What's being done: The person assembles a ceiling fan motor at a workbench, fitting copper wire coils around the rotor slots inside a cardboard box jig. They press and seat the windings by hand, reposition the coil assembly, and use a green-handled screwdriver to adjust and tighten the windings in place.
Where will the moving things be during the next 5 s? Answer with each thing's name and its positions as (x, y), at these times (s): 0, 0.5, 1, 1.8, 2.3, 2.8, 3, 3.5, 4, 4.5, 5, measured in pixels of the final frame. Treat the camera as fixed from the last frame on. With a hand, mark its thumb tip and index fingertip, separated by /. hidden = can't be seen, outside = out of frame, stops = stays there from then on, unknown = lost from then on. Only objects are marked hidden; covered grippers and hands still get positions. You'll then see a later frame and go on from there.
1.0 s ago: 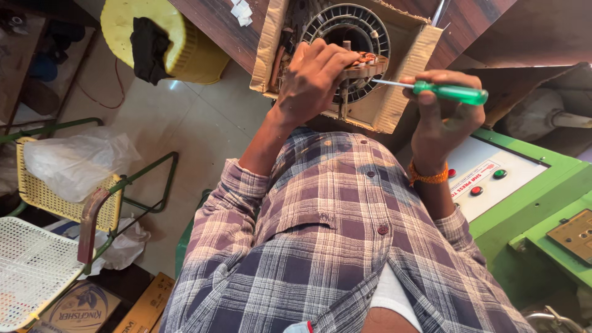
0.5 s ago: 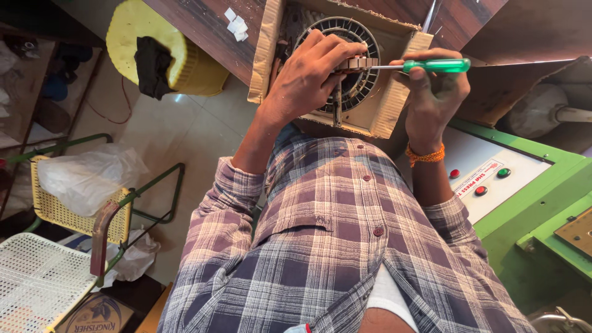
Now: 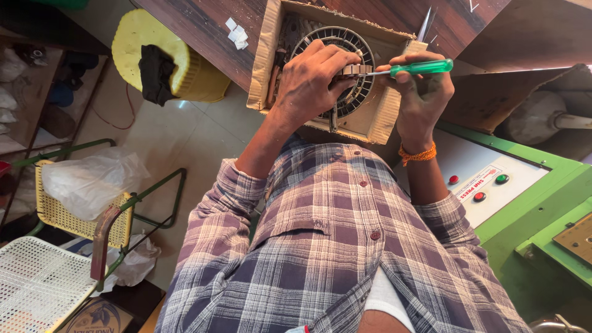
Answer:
green-handled screwdriver: (409, 69) (395, 79) (408, 67) (395, 68) (404, 83) (412, 64) (397, 70) (462, 21) hidden hidden hidden
left hand: (355, 83)/(356, 59) (355, 75)/(357, 55) (336, 76)/(344, 53) (345, 76)/(351, 54) (345, 82)/(354, 58) (342, 80)/(348, 56) (343, 80)/(347, 56) (342, 93)/(352, 74) (343, 98)/(350, 73) (342, 93)/(346, 76) (346, 77)/(339, 57)
right hand: (397, 70)/(407, 57) (387, 76)/(396, 66) (399, 66)/(408, 54) (383, 70)/(390, 62) (400, 82)/(404, 71) (406, 64)/(413, 50) (389, 71)/(393, 60) (455, 25)/(454, 21) outside/(433, 0) (361, 85)/(355, 63) (356, 69)/(354, 53)

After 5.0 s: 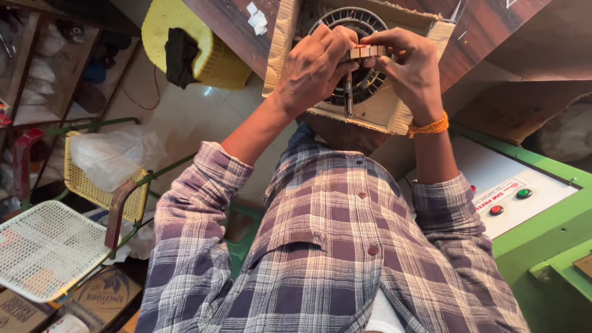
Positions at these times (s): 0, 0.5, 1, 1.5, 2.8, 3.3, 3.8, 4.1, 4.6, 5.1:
green-handled screwdriver: hidden hidden hidden hidden hidden hidden hidden outside (475, 18) (472, 5)
copper-wound motor core with shaft: (359, 54) (366, 50) (368, 60) (373, 61) (327, 67) (327, 67) (362, 67) (375, 35) (381, 26) (382, 29)
left hand: (357, 67)/(350, 44) (358, 67)/(355, 40) (357, 77)/(352, 57) (368, 77)/(360, 59) (221, 42)/(214, 11) (244, 85)/(249, 67) (347, 95)/(357, 60) (372, 45)/outside (372, 29)/outside (379, 24)/(377, 0)
right hand: (370, 60)/(368, 42) (364, 57)/(366, 38) (492, 40)/(482, 43) (456, 53)/(449, 55) (453, 73)/(446, 71) (447, 7)/outside outside outside (430, 18)/outside (427, 8)/outside

